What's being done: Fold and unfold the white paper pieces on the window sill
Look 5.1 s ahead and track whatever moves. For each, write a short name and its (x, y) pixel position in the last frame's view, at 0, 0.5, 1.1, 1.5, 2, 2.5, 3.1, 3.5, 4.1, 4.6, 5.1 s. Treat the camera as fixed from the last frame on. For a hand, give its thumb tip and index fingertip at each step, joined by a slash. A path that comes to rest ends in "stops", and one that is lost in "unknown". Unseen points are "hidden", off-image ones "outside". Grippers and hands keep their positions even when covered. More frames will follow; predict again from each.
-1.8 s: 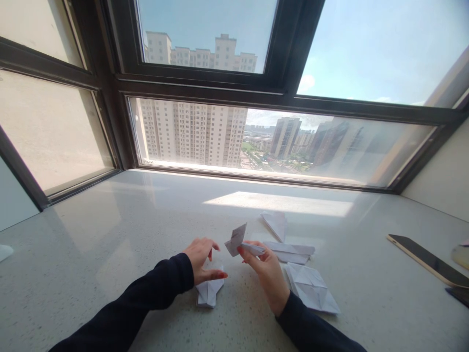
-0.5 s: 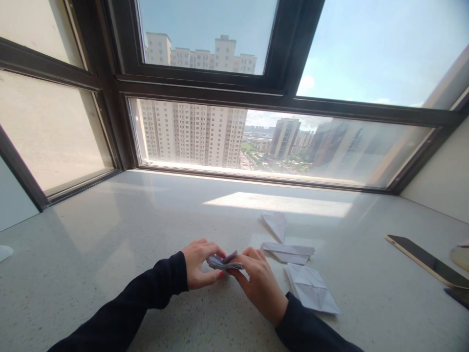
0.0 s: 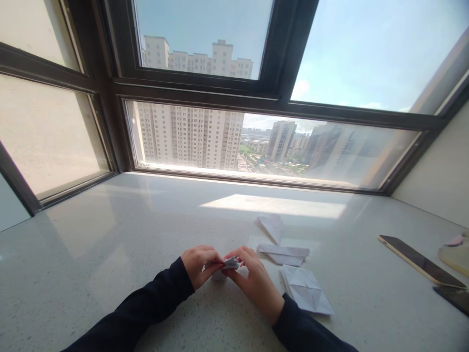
white shirt-shaped folded paper: (219, 275) (222, 276) (224, 275) (247, 282) (271, 315) (268, 311) (280, 322) (308, 338) (313, 338) (296, 317) (296, 317)
white winged folded paper: (231, 263) (232, 266) (232, 267) (256, 266) (282, 295) (277, 291) (289, 298) (311, 315) (320, 315) stops
long narrow folded white paper: (284, 254) (284, 254) (284, 254) (284, 254) (284, 254) (282, 244) (281, 243) (278, 244) stops
white square folded paper: (306, 289) (306, 289) (306, 289) (306, 289) (306, 289) (295, 269) (303, 282) (299, 279) stops
left hand: (221, 265)/(223, 269) (223, 267)/(225, 273) (226, 269)/(226, 272) (250, 276)/(248, 274) (279, 309)/(274, 298) (275, 304)/(270, 294) (288, 315)/(281, 303) (319, 335)/(306, 312) (326, 324)/(308, 297) (223, 256)/(211, 273) (223, 261)/(212, 277)
right hand: (227, 270)/(228, 260) (228, 269)/(230, 277) (275, 285)/(264, 243) (304, 251)/(299, 239) (328, 332)/(303, 259) (298, 283)/(280, 251) (302, 286)/(288, 256) (295, 233)/(292, 234) (295, 233)/(290, 236) (297, 234)/(295, 240) (295, 234)/(297, 248)

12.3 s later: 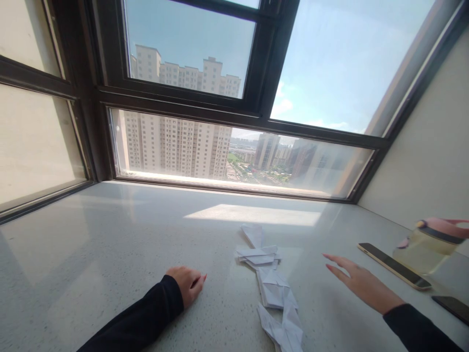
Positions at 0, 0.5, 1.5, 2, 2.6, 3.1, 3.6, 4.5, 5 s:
white winged folded paper: (292, 325) (292, 325) (292, 325) (292, 325) (281, 318) hidden hidden hidden hidden
white triangular folded paper: (254, 236) (254, 236) (254, 236) (250, 236) (252, 238) (251, 237) (253, 238) (229, 243) (225, 240)
long narrow folded white paper: (256, 254) (256, 254) (256, 254) (249, 253) (250, 253) (248, 252) (248, 254) (221, 254) (221, 257)
white square folded paper: (276, 287) (276, 287) (276, 287) (276, 287) (275, 286) (275, 290) (278, 293) (255, 311) (243, 296)
left hand: (205, 275)/(195, 293) (204, 276)/(195, 292) (204, 275)/(194, 293) (257, 311)/(250, 297) (298, 351)/(284, 291) (258, 328)/(256, 284) outside/(300, 317) (199, 271)/(211, 249) (207, 275)/(203, 249)
right hand: (326, 259)/(323, 255) (266, 243)/(268, 234) (263, 239)/(261, 229) (254, 247)/(251, 239) (262, 242)/(256, 238) (256, 246)/(252, 238) (260, 242)/(257, 233) (234, 256)/(232, 245) (231, 297)/(230, 246)

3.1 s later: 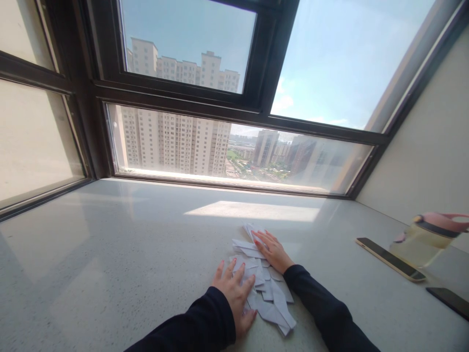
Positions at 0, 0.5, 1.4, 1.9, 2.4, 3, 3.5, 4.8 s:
white triangular folded paper: (252, 233) (254, 234) (230, 239) (226, 236) (231, 236) (225, 239) hidden hidden
long narrow folded white paper: (248, 247) (248, 250) (223, 250) (222, 253) (224, 243) (217, 251) (216, 255) (220, 263)
white square folded paper: (276, 285) (279, 287) (256, 304) (244, 291) (242, 283) (241, 298) (242, 296) (245, 291)
left hand: (259, 321)/(257, 279) outside/(301, 310) (201, 267)/(212, 246) (209, 270)/(204, 246) (203, 270)/(208, 245) (199, 256)/(197, 234) (201, 260)/(205, 239) (195, 251)/(198, 234)
right hand: (256, 242)/(252, 234) (260, 238)/(257, 229) (235, 252)/(233, 241) (233, 292)/(231, 242) (236, 252)/(240, 232) (228, 264)/(225, 242) (222, 276)/(217, 251) (241, 253)/(232, 245)

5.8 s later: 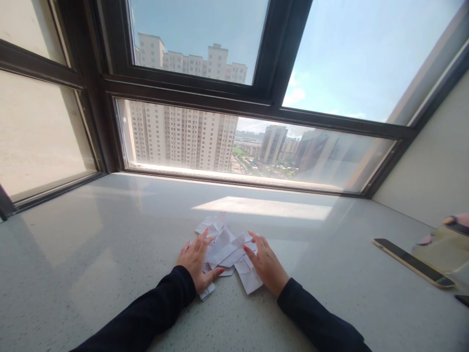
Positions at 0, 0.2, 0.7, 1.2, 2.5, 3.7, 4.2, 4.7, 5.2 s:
white shirt-shaped folded paper: (206, 288) (205, 287) (205, 287) (205, 287) (206, 316) hidden hidden (192, 305) (192, 305)
white triangular folded paper: hidden hidden hidden hidden hidden (224, 225) (232, 208) (230, 240) (222, 234)
white square folded paper: (250, 272) (245, 270) (250, 260) (253, 267) (270, 302) (265, 289) (265, 289) (264, 286) (237, 266)
left hand: (220, 268)/(214, 239) (215, 260)/(212, 236) (206, 249)/(214, 237) (214, 251)/(215, 235) (230, 301)/(233, 258) (255, 337)/(255, 280) (243, 313)/(249, 285) (215, 264)/(206, 239) (207, 251)/(203, 228)
right hand: (247, 247)/(246, 234) (248, 248)/(241, 236) (260, 242)/(254, 233) (250, 243)/(247, 235) (236, 261)/(232, 242) (242, 237)/(242, 233) (241, 219)/(240, 223) (270, 302)/(259, 247) (235, 265)/(230, 241)

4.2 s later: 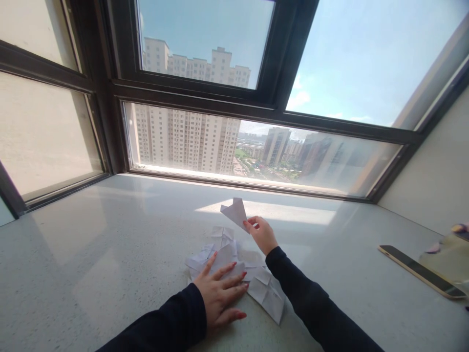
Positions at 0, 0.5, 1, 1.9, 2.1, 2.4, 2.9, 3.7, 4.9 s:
white shirt-shaped folded paper: hidden (199, 308) (199, 308) (199, 308) (199, 308) (199, 308) (199, 308) hidden (148, 301)
white triangular folded paper: (235, 212) (233, 244) (225, 238) (223, 232) (222, 231) (222, 230) (222, 230) (221, 223) (195, 228)
long narrow folded white paper: hidden hidden hidden hidden hidden (196, 245) (187, 250) (168, 236) (126, 234)
white square folded paper: (267, 292) (267, 292) (241, 270) (243, 262) (250, 259) (253, 284) (253, 284) hidden hidden
left hand: (246, 318)/(252, 289) (218, 268)/(209, 242) (211, 254)/(207, 231) (218, 267)/(221, 241) (210, 251)/(206, 228) (205, 249)/(200, 223) (253, 328)/(259, 308) (240, 268)/(239, 257) (194, 248)/(196, 236)
right hand: (244, 223)/(243, 227) (274, 308)/(262, 251) (239, 270)/(234, 245) (232, 271)/(233, 241) (242, 257)/(246, 235) (247, 251)/(245, 237) (256, 246)/(248, 241) (248, 249)/(245, 241) (243, 255)/(243, 244)

